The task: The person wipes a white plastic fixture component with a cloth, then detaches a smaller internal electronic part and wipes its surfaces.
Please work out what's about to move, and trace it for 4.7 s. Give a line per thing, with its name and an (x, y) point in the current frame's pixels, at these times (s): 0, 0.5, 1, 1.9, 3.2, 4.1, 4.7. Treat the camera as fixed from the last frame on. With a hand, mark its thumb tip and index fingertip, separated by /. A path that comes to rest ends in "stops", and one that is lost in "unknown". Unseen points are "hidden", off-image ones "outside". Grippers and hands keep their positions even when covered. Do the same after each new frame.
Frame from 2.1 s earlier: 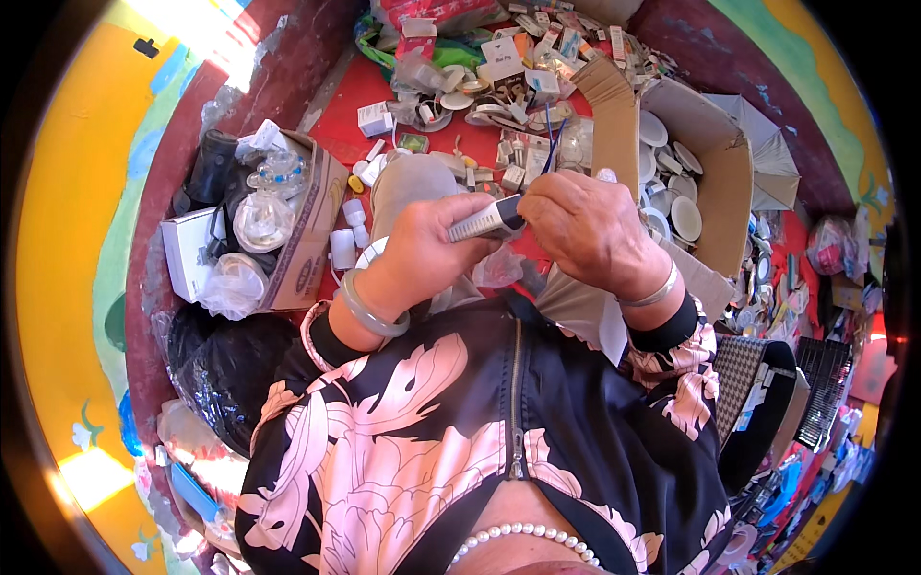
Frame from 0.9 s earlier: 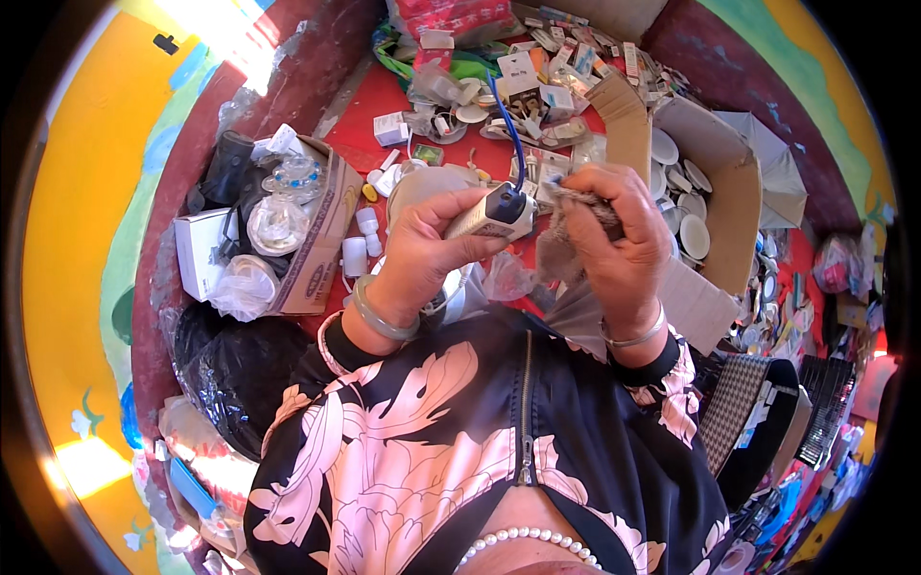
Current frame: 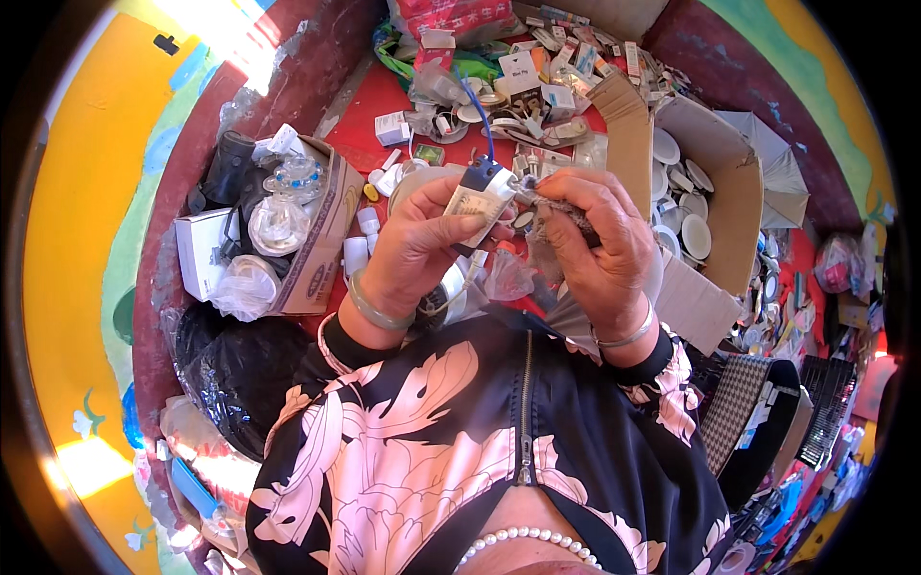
white LED driver box with blue wires and white cable: (479, 203) (483, 212) (473, 189) (486, 201) (430, 173) (457, 173) (459, 169)
grey-brown cleaning cloth: (548, 237) (543, 266) (561, 167) (509, 172) (569, 179) (445, 229) (484, 195)
left hand: (473, 220)/(490, 182) (491, 239)/(491, 188) (451, 166)/(487, 160) (458, 179)/(489, 164) (400, 160)/(431, 146) (430, 164)/(459, 159) (433, 162)/(475, 157)
right hand: (550, 212)/(552, 190) (539, 226)/(532, 214) (584, 183)/(577, 119) (518, 203)/(503, 177) (602, 148)/(601, 124) (486, 228)/(465, 211) (501, 190)/(493, 160)

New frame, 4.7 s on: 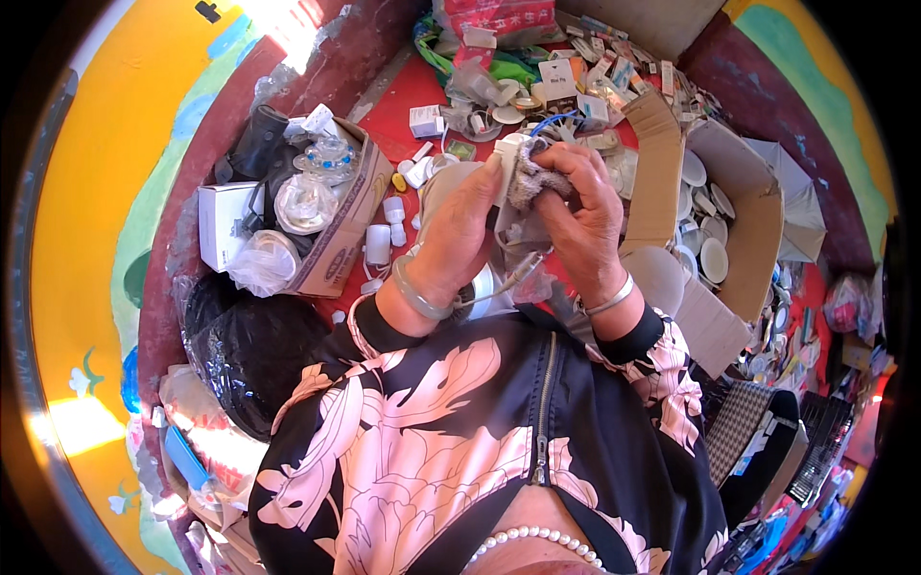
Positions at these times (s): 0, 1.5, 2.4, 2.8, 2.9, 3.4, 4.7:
white LED driver box with blue wires and white cable: (507, 165) (486, 162) (465, 164) (490, 171) (490, 180) (478, 163) (499, 176)
grey-brown cleaning cloth: (528, 194) (565, 187) (578, 215) (520, 191) (522, 220) (561, 194) (530, 233)
left hand: (482, 155)/(522, 156) (456, 146)/(491, 144) (452, 147)/(456, 141) (471, 138)/(487, 135) (472, 144)/(487, 144) (449, 136)/(473, 135) (490, 149)/(502, 152)
right hand: (545, 192)/(541, 161) (580, 189)/(573, 158) (611, 180)/(596, 161) (541, 191)/(524, 169) (537, 210)/(518, 186) (576, 190)/(571, 156) (550, 227)/(538, 198)

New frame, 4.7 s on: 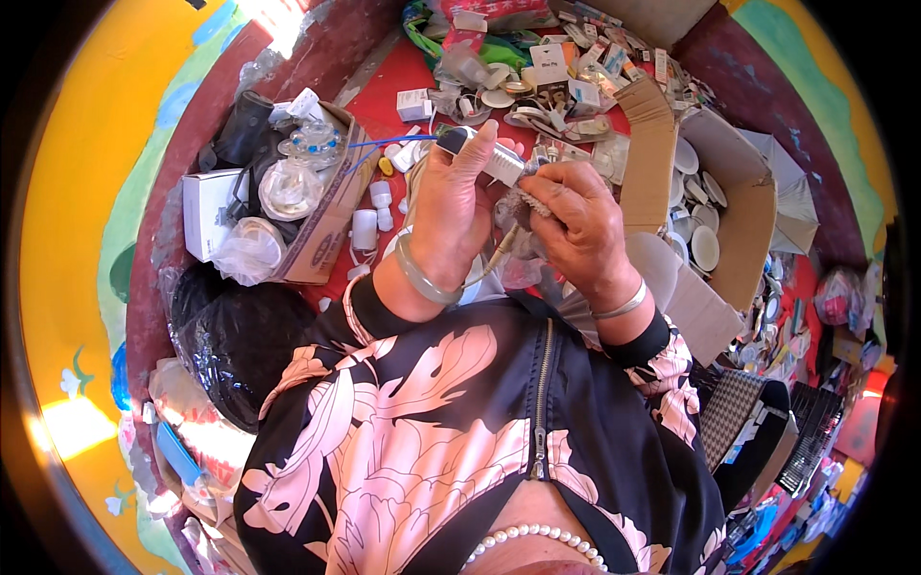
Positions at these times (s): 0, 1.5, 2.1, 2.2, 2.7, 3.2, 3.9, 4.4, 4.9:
white LED driver box with blue wires and white cable: (489, 157) (491, 140) (495, 142) (496, 143) (511, 141) (517, 148) (481, 169) (471, 152) (491, 191)
grey-brown cleaning cloth: (521, 216) (513, 178) (509, 203) (512, 205) (523, 196) (525, 206) (616, 152) (478, 219) (566, 195)
left hand: (480, 129)/(493, 132) (452, 132)/(519, 144) (455, 125)/(525, 137) (459, 131)/(524, 141) (466, 130)/(531, 144) (477, 136)/(542, 153) (433, 122)/(506, 126) (430, 118)/(500, 120) (427, 146)/(511, 153)
right hand: (542, 210)/(529, 180) (529, 193)/(516, 166) (529, 212)/(518, 188) (533, 206)/(522, 182) (538, 206)/(527, 184) (543, 200)/(538, 175) (643, 159)/(637, 124) (509, 229)/(489, 204) (581, 210)/(570, 158)

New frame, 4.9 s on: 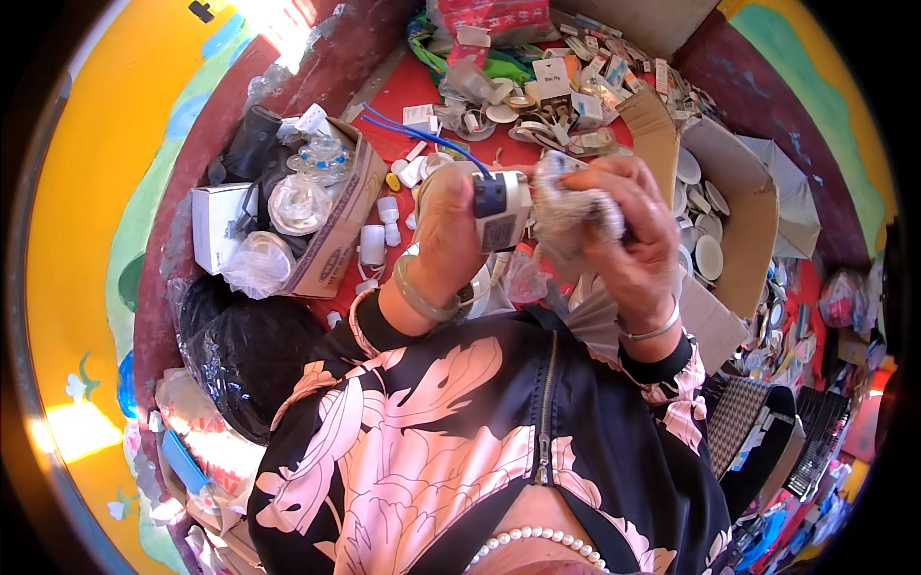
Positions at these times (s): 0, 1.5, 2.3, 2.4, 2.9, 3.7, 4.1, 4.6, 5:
white LED driver box with blue wires and white cable: (499, 208) (462, 158) (432, 157) (439, 157) (480, 178) (438, 164) (439, 163) (377, 149) (394, 147)
grey-brown cleaning cloth: (571, 213) (479, 192) (535, 222) (500, 229) (517, 250) (520, 262) (518, 270) (531, 256) (493, 249)
left hand: (439, 166)/(519, 172) (436, 138)/(499, 147) (394, 134)/(445, 128) (394, 136)/(447, 128) (446, 155)/(494, 152) (396, 147)/(457, 147) (402, 149)/(451, 146) (337, 134)/(380, 127) (351, 127)/(400, 121)
right hand: (586, 226)/(575, 177) (526, 214)/(488, 174) (561, 187)/(538, 178) (532, 200)/(508, 195) (505, 232)/(496, 218) (514, 255)/(510, 252) (512, 276)/(502, 273) (542, 253)/(523, 244) (482, 240)/(461, 217)

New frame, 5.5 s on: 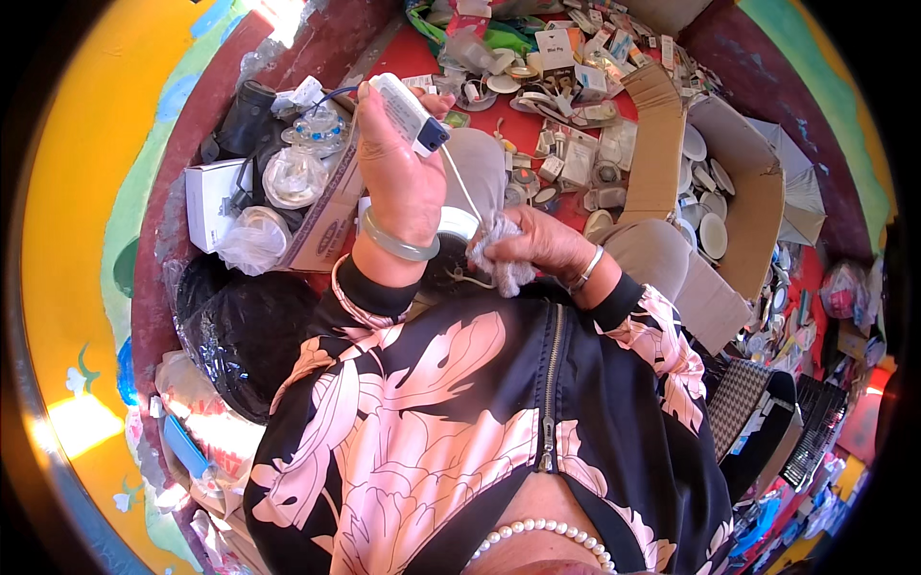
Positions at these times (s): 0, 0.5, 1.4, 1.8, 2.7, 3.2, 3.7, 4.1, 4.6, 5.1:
white LED driver box with blue wires and white cable: (407, 115) (419, 108) (427, 117) (445, 108) (461, 115) (449, 126) (439, 133) (424, 133) (439, 130) (423, 134)
grey-brown cleaning cloth: (499, 252) (512, 236) (505, 253) (523, 238) (503, 241) (502, 239) (500, 247) (502, 269) (503, 245) (502, 272)
left hand: (363, 91)/(409, 92) (385, 86)/(431, 89) (497, 158)/(502, 164) (493, 190)/(501, 171) (498, 195)/(499, 181) (502, 192)/(501, 189) (506, 201)/(500, 201) (501, 191)/(498, 190) (509, 192)/(504, 195) (494, 184)/(492, 184)
right hand: (486, 262)/(474, 257) (504, 233)/(486, 217) (496, 247)/(485, 241) (526, 223)/(508, 211) (496, 221)/(485, 215) (496, 208)/(483, 202) (494, 227)/(482, 235) (493, 250)/(483, 256) (507, 209)/(484, 218) (497, 246)/(482, 256)

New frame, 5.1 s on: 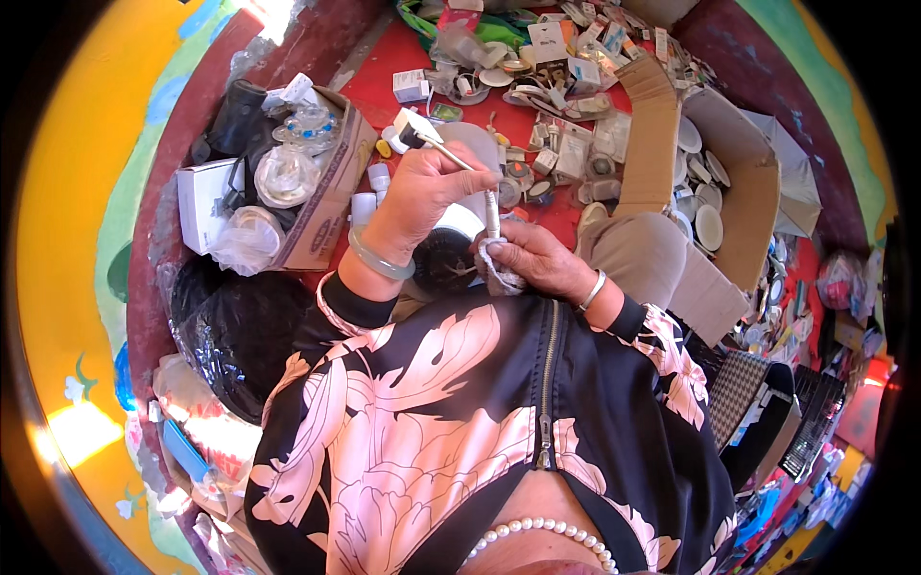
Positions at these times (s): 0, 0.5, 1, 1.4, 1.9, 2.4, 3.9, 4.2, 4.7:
white LED driver box with blue wires and white cable: (414, 129) (425, 123) (436, 124) (445, 125) (445, 122) (448, 129) (437, 131) (436, 131) (406, 146)
grey-brown cleaning cloth: (498, 267) (507, 236) (508, 220) (504, 231) (515, 235) (520, 239) (510, 246) (522, 233) (512, 246)
left hand: (488, 179)/(486, 179) (495, 169)/(499, 185) (496, 174)/(485, 194) (508, 179)/(498, 199) (499, 181)/(496, 202) (502, 195)/(494, 214) (481, 188)/(481, 207) (470, 176)/(476, 192) (474, 161)/(481, 179)
right hand: (492, 242)/(477, 252) (514, 191)/(483, 201) (517, 179)/(491, 183) (508, 204)/(492, 218) (518, 200)/(491, 212) (519, 203)/(491, 221) (510, 214)/(489, 228) (519, 197)/(501, 209) (508, 224)/(495, 221)

